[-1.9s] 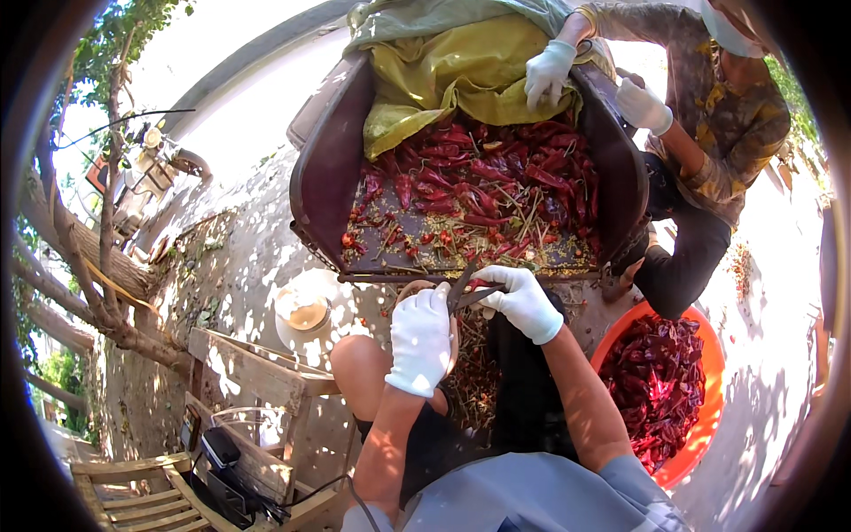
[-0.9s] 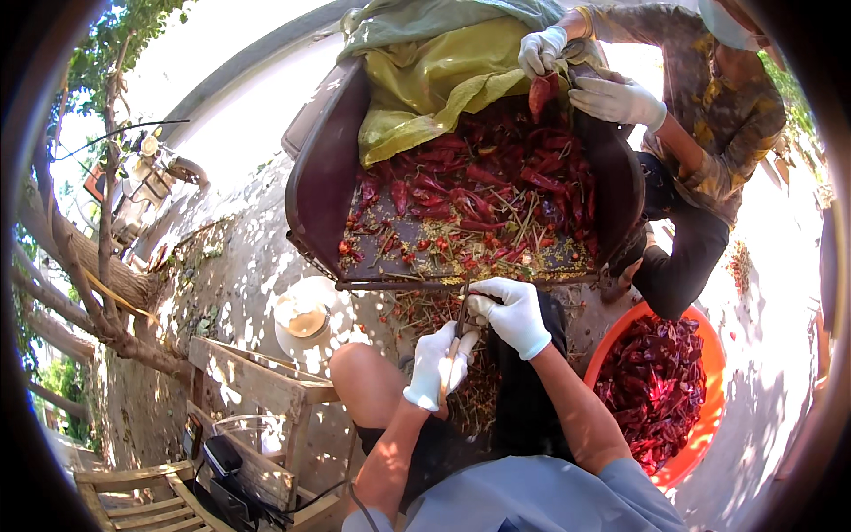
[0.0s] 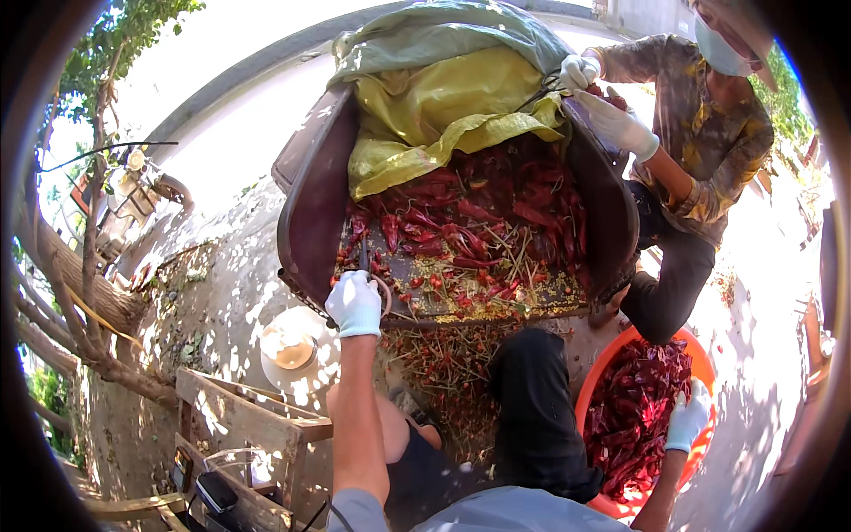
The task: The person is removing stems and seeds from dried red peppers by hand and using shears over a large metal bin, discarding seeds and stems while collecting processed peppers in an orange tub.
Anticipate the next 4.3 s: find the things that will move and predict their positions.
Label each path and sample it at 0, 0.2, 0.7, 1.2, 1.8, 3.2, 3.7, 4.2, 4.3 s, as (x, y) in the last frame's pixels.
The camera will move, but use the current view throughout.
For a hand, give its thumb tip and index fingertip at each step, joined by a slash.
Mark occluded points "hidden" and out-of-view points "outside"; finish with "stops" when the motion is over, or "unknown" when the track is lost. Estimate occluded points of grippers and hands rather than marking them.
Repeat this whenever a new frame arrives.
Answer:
dried red pepper: hidden hidden (418, 233) (420, 245) (424, 263) (410, 278) (416, 274) hidden hidden
left hand: (372, 279)/(363, 275) (399, 272)/(393, 265) (412, 273)/(409, 265) (411, 275)/(403, 247) (420, 283)/(412, 263) (406, 285)/(403, 276) (390, 279)/(399, 277) (380, 279)/(380, 269) (383, 280)/(383, 272)
right hand: (681, 388)/(688, 375) (592, 331)/(594, 315) (426, 230)/(427, 227) (434, 257)/(438, 249) (424, 278)/(424, 267) (417, 277)/(422, 276) (424, 270)/(418, 277) (442, 262)/(442, 255) (440, 260)/(442, 254)

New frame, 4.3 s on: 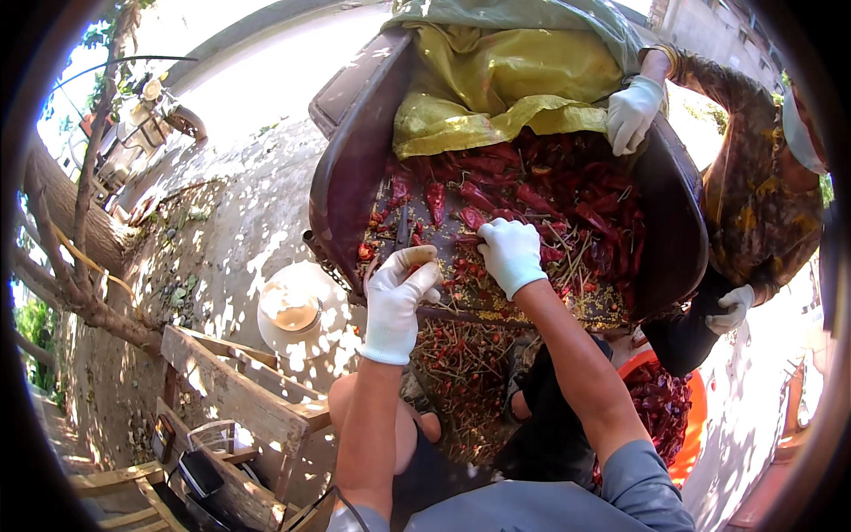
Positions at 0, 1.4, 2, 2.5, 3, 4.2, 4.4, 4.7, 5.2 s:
dried red pepper: (484, 229) (467, 278) (496, 365) (502, 368) (499, 356) (669, 411) (684, 428) (647, 398) (567, 310)
left hand: (430, 263)/(429, 252) (466, 292)/(459, 278) (511, 378)/(507, 339) (500, 372)/(498, 361) (504, 368)/(503, 345) (446, 280)/(449, 262) (447, 275)/(456, 263) (458, 287)/(465, 274) (462, 306)/(472, 295)
right hand: (484, 244)/(488, 238) (490, 277)/(473, 264) (510, 368)/(505, 356) (515, 369)/(515, 359) (505, 374)/(508, 336) (668, 416)/(678, 405) (682, 433)/(692, 424) (650, 398)/(647, 380) (580, 298)/(562, 275)

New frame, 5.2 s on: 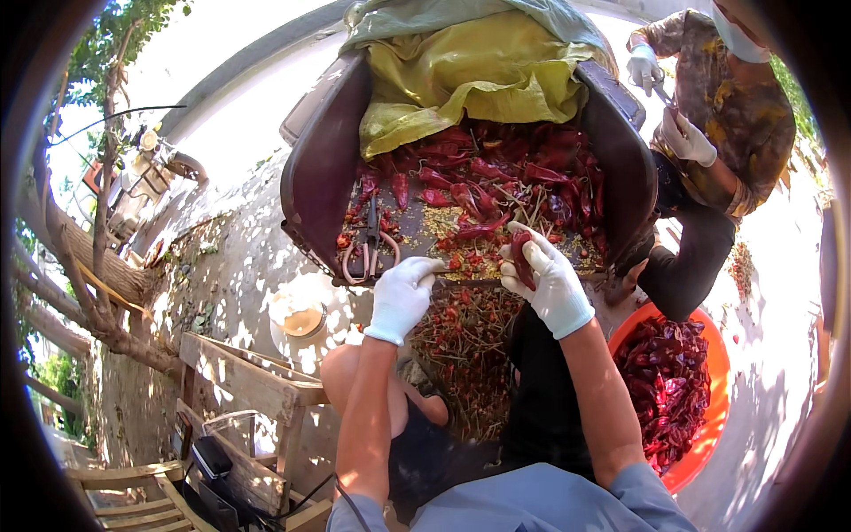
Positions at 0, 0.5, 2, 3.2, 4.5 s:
metal shears with loop handles: (371, 245) (374, 255) (437, 340) (447, 341) (388, 253)
dried red pepper: (523, 258) (490, 272) (480, 288) (465, 287) (686, 364)
left hand: (429, 275)/(438, 264) (386, 276)/(355, 253) (430, 357)/(428, 330) (467, 347)/(468, 337) (378, 242)/(371, 246)
right hand: (529, 242)/(513, 228) (493, 263)/(480, 249) (483, 289)/(472, 270) (469, 278)/(459, 267) (687, 368)/(694, 353)

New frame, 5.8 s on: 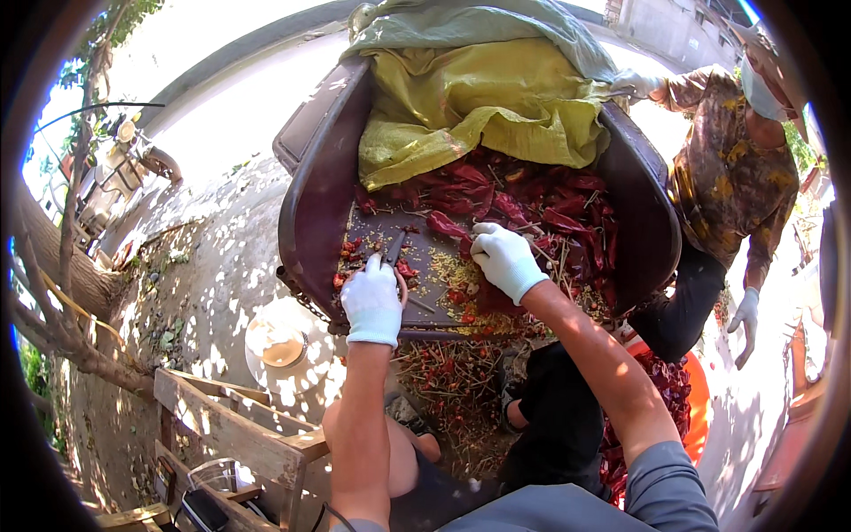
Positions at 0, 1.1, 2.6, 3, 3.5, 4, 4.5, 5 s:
metal shears with loop handles: (394, 263) (380, 279) stops
bunch of dried red peppers: (471, 247) (502, 305) (481, 347) (480, 368) (473, 367) (498, 378) (504, 393) (495, 374)
left hand: (388, 284)/(384, 273) (498, 314)/(485, 304) (474, 362)/(469, 339) (471, 371)/(467, 359) (449, 341)/(460, 347) (480, 350)/(485, 339) (482, 359)/(484, 360) (432, 290)/(426, 274)
right hand: (473, 256)/(475, 249) (532, 310)/(532, 296) (477, 354)/(474, 333) (472, 379)/(473, 364) (471, 369)/(468, 356) (499, 358)/(493, 364) (485, 387)/(478, 371) (492, 354)/(481, 354)

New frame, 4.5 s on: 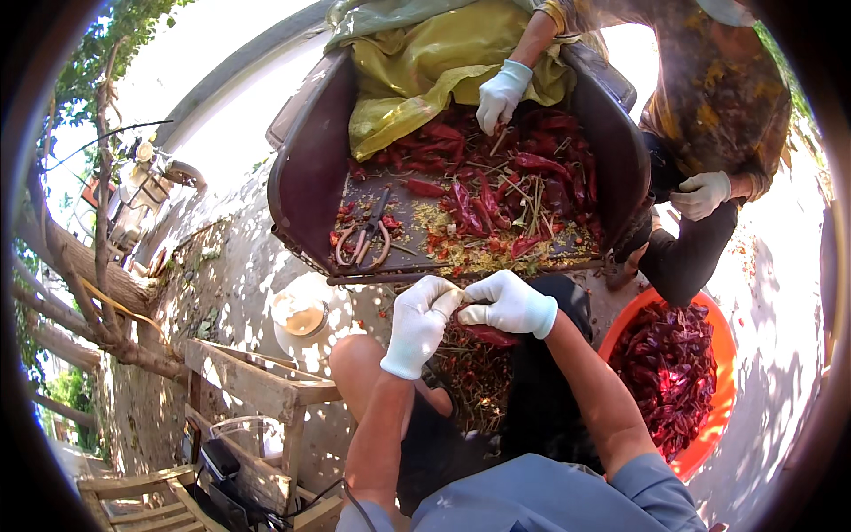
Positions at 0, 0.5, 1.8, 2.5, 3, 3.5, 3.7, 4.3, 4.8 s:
bunch of dried red peppers: (481, 329) (468, 308) (470, 269) (454, 281) (452, 281) (477, 280) (476, 282) (481, 272) (460, 266)
dried red pepper: hidden hidden hidden hidden hidden hidden hidden (440, 210) (447, 251)
left hand: (455, 293)/(459, 296) (408, 235)/(402, 221) (454, 277)/(448, 255) (424, 264)/(435, 266) (407, 253)/(419, 252) (445, 216)/(437, 215) (472, 218)/(447, 214) (432, 208)/(425, 201) (440, 269)/(434, 258)
right hand: (459, 320)/(455, 308) (461, 287)/(455, 289) (457, 275)/(457, 249) (449, 286)/(450, 274) (447, 286)/(445, 289) (454, 284)/(462, 289) (453, 282)/(462, 292) (463, 266)/(460, 270) (455, 257)/(448, 244)

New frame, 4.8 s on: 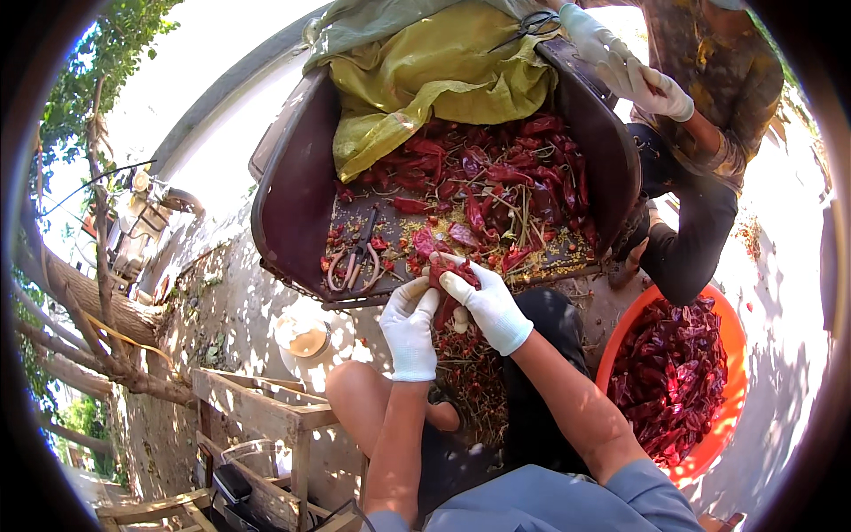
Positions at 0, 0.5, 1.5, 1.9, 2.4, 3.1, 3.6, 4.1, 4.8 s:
bunch of dried red peppers: (452, 285) (454, 306) (440, 326) (467, 280) (481, 279) (474, 282) (503, 277) (717, 384) hidden
left hand: (431, 288)/(425, 278) (425, 309)/(427, 293) (432, 241)/(408, 233) (421, 253)/(416, 245) (439, 275)/(442, 262) (439, 237)/(423, 212) (406, 284)/(398, 259) (420, 286)/(417, 264) (363, 270)/(359, 256)
right hand: (445, 277)/(439, 263) (438, 321)/(437, 312) (430, 342)/(428, 331) (450, 285)/(447, 275) (455, 294)/(463, 289) (451, 297)/(459, 273) (484, 291)/(489, 276) (709, 390)/(733, 376) (554, 333)/(549, 317)

